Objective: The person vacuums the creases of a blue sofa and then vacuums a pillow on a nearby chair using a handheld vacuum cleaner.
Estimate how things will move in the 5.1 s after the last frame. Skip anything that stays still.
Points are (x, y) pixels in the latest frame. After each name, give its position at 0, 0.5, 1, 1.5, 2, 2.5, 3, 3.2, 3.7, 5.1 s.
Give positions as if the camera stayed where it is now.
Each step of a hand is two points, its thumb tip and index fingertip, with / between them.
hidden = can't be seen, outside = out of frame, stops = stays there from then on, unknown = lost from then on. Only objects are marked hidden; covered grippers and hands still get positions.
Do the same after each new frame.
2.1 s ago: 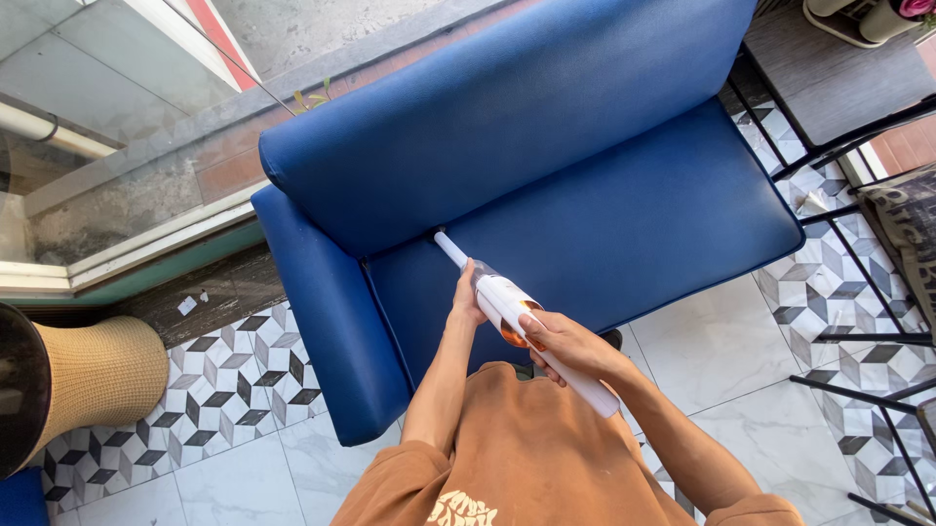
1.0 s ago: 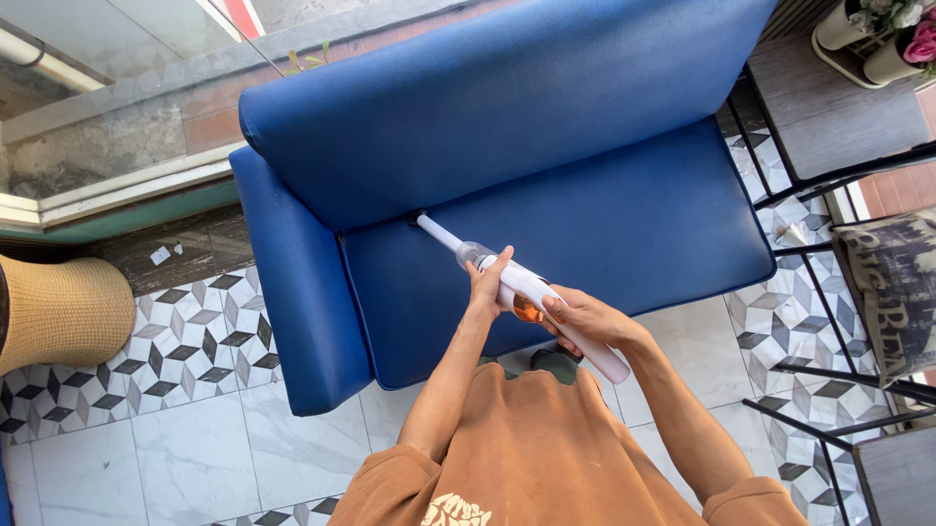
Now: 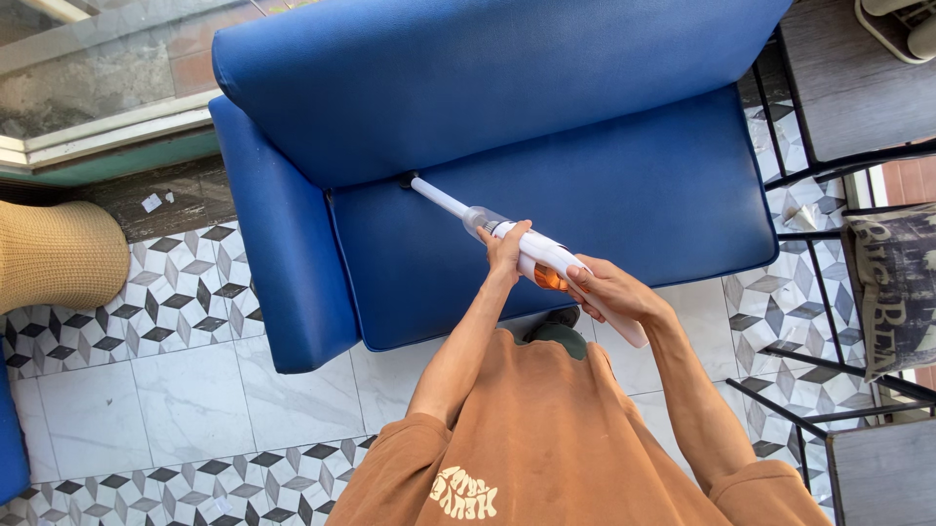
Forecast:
white handheld vacuum cleaner: (531, 248) (537, 243) (542, 241) (543, 241) (541, 242) (540, 239) (544, 236) (544, 237) (551, 241) (506, 230)
left hand: (527, 225)/(473, 229) (531, 217)/(479, 225) (537, 213)/(486, 225) (537, 212)/(486, 226) (534, 215)/(484, 227) (533, 212)/(483, 225) (537, 210)/(486, 222) (538, 211)/(485, 222) (544, 214)/(492, 224) (503, 199)/(463, 207)
right hand: (568, 263)/(564, 286) (573, 261)/(572, 285) (583, 260)/(576, 282) (585, 260)/(579, 280) (580, 262)/(577, 280) (579, 260)/(576, 280) (585, 257)/(579, 278) (584, 259)/(578, 278) (591, 261)/(585, 282) (524, 240)/(523, 263)

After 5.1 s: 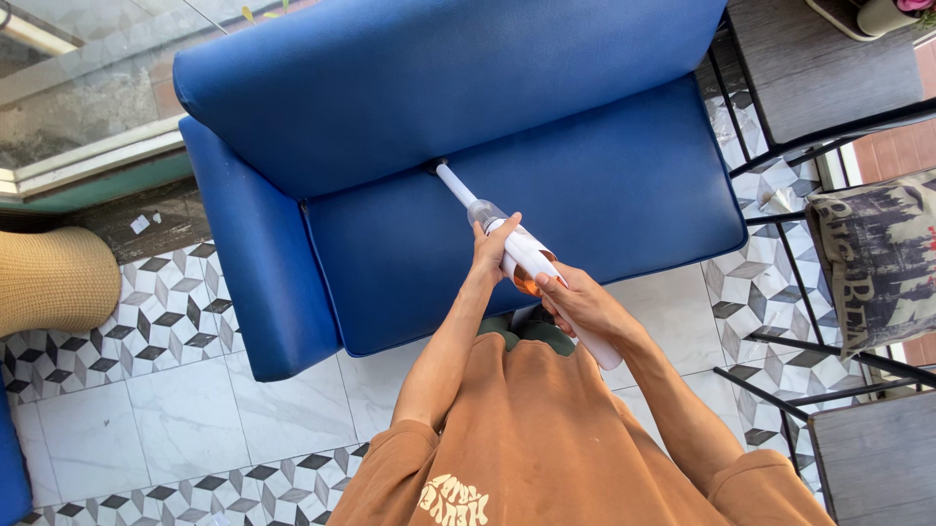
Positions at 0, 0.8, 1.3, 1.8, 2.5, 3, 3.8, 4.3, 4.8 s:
white handheld vacuum cleaner: (519, 251) (527, 239) (530, 238) (535, 240) (548, 242) (552, 235) (564, 230) (585, 228) (601, 229)
left hand: (517, 216)/(474, 220) (527, 211)/(478, 217) (530, 209)/(484, 215) (533, 211)/(486, 215) (546, 211)/(501, 217) (551, 205)/(504, 212) (564, 200)/(516, 207) (584, 200)/(535, 208) (599, 199)/(552, 211)
right hand: (537, 270)/(536, 292) (558, 261)/(556, 282) (558, 270)/(549, 279) (555, 274)/(554, 285) (569, 278)/(570, 291) (572, 270)/(577, 285) (584, 262)/(592, 279) (607, 258)/(612, 277) (624, 255)/(628, 275)

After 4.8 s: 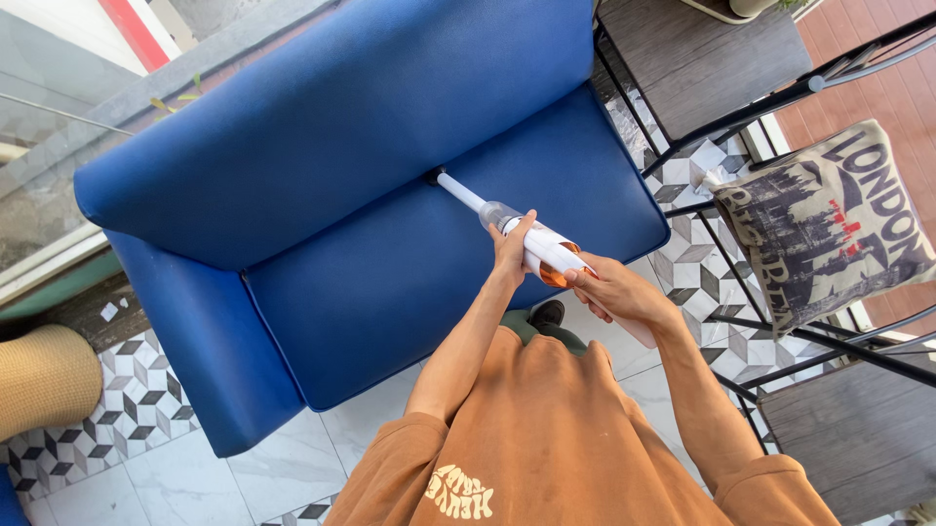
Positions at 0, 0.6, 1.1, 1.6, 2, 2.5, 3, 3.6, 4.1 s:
white handheld vacuum cleaner: (537, 243) (536, 243) (535, 244) (543, 245) (549, 247) (560, 246) (570, 238) (581, 235) (591, 232)
left hand: (531, 214)/(489, 225) (529, 214)/(489, 223) (528, 215)/(485, 223) (536, 215)/(493, 221) (544, 216)/(501, 222) (557, 215)/(514, 220) (568, 208)/(525, 213) (580, 205)/(534, 211) (592, 201)/(545, 205)
right hand: (563, 268)/(566, 284) (562, 269)/(562, 281) (556, 270)/(559, 284) (562, 276)/(569, 289) (567, 281)/(575, 296) (575, 283)/(581, 295) (588, 272)/(591, 283) (598, 270)/(603, 283) (608, 268)/(613, 283)

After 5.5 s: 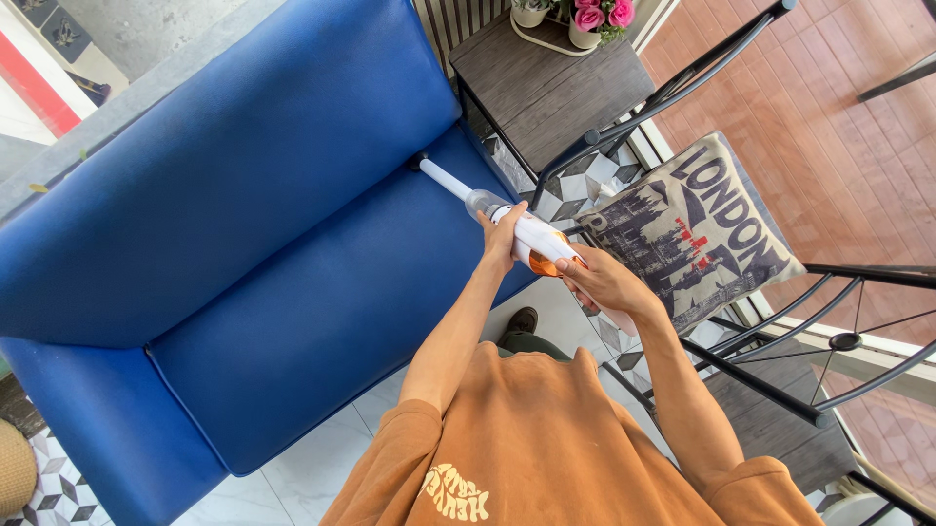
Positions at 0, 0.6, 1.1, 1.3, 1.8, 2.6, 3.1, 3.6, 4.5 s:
white handheld vacuum cleaner: (528, 232) (533, 224) (536, 220) (536, 222) (521, 249) (499, 352) (596, 483) (712, 480) (737, 443)
left hand: (524, 205)/(476, 213) (528, 195)/(480, 201) (535, 186)/(500, 184) (533, 188)/(494, 188) (486, 210)/(483, 198) (470, 292)/(501, 276) (589, 391)/(623, 369) (731, 426)/(745, 393) (777, 344)/(737, 302)
right hand: (554, 259)/(563, 277) (556, 250)/(555, 260) (547, 258)/(547, 263) (546, 259)/(548, 268) (526, 341)/(531, 297) (505, 474)/(496, 428) outside outside outside

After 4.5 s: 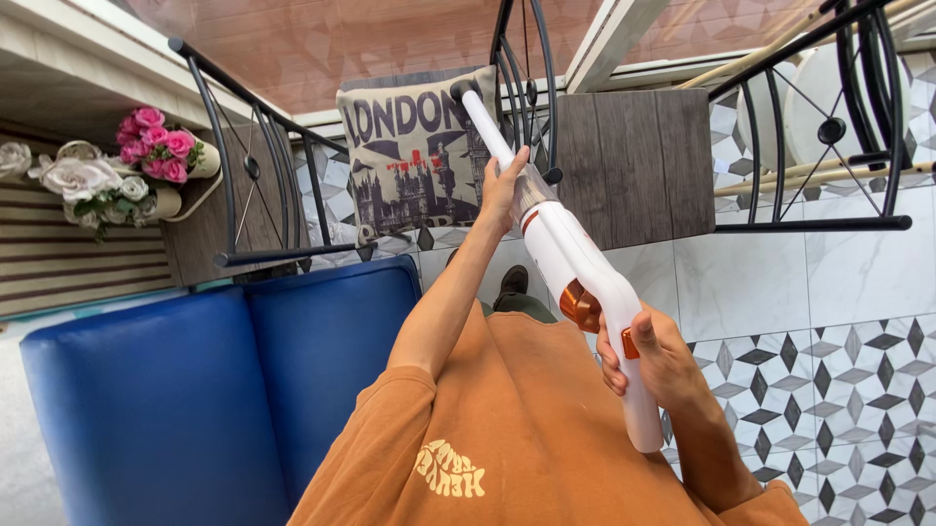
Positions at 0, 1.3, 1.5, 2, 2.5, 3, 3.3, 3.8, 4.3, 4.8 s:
white handheld vacuum cleaner: (559, 245) (507, 203) (506, 198) (521, 208) (524, 226) (509, 213) (500, 201) (516, 208) (518, 223) (504, 215)
left hand: (523, 152)/(500, 156) (502, 125)/(486, 139) (499, 122)/(493, 137) (498, 129)/(502, 140) (495, 147)/(487, 157) (483, 138)/(480, 145) (476, 128)/(485, 139) (476, 131)/(495, 142) (471, 147)/(488, 158) (465, 139)/(483, 153)
right hand: (651, 315)/(603, 331) (533, 244)/(512, 262) (532, 232)/(508, 250) (577, 264)/(547, 281) (587, 282)/(554, 301) (544, 259)/(521, 277) (528, 241)/(508, 253) (570, 252)/(545, 275) (590, 274)/(549, 297) (556, 264)/(530, 279)

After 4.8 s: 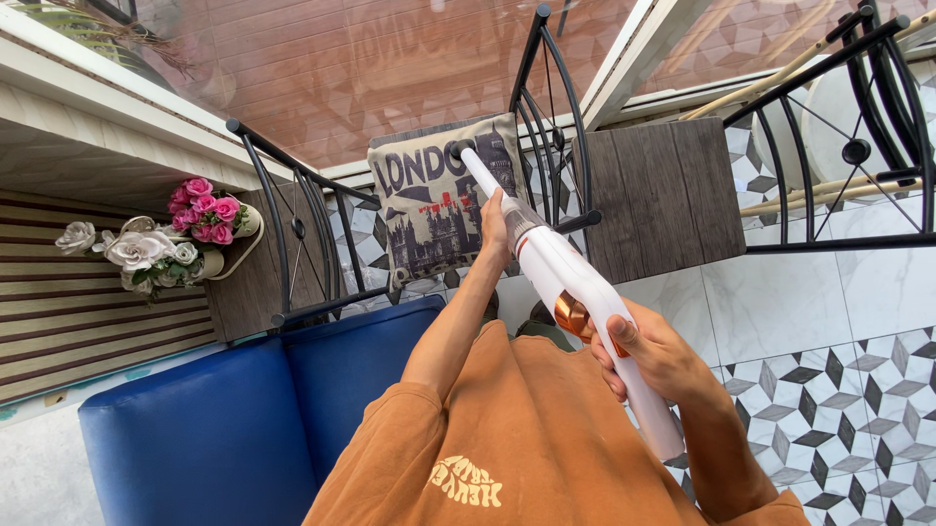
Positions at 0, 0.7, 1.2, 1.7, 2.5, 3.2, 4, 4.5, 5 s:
white handheld vacuum cleaner: (548, 262) (531, 241) (567, 261) (552, 261) (526, 252) (608, 248) (562, 237) (569, 232) (600, 248)
left hand: (497, 188)/(514, 198) (484, 175)/(498, 181) (503, 196)/(512, 200) (489, 200)/(506, 204) (473, 191)/(488, 193) (526, 188)/(512, 200) (504, 179)/(487, 191) (511, 175)/(487, 190) (540, 197)/(502, 211)
right hand: (621, 319)/(589, 328) (584, 284)/(560, 297) (668, 305)/(630, 332) (631, 306)/(597, 317) (575, 294)/(555, 295) (740, 292)/(683, 289) (643, 270)/(623, 282) (659, 258)/(633, 271) (716, 277)/(691, 285)

